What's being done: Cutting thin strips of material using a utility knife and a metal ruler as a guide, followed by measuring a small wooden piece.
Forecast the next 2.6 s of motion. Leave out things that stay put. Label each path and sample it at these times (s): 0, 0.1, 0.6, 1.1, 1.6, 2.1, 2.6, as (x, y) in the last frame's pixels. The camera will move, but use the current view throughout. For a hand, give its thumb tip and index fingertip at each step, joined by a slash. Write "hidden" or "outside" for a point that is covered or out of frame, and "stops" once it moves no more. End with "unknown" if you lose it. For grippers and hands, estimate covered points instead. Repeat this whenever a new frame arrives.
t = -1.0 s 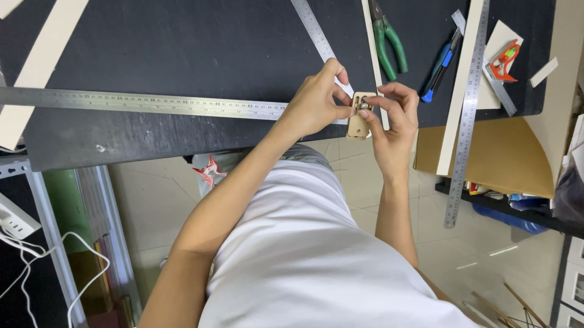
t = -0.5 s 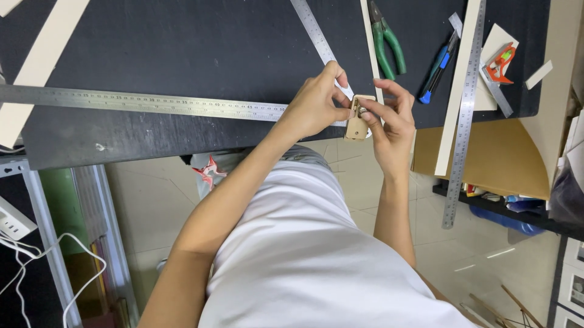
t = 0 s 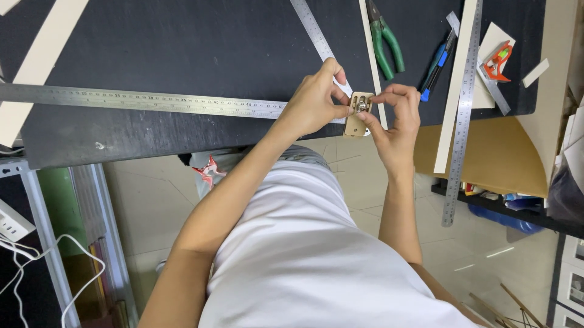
right hand: (360, 109)/(374, 99) (357, 108)/(371, 104) (357, 122)/(370, 93) (358, 117)/(356, 101) (356, 118)/(355, 101) (355, 119)/(353, 100) (359, 115)/(360, 92)

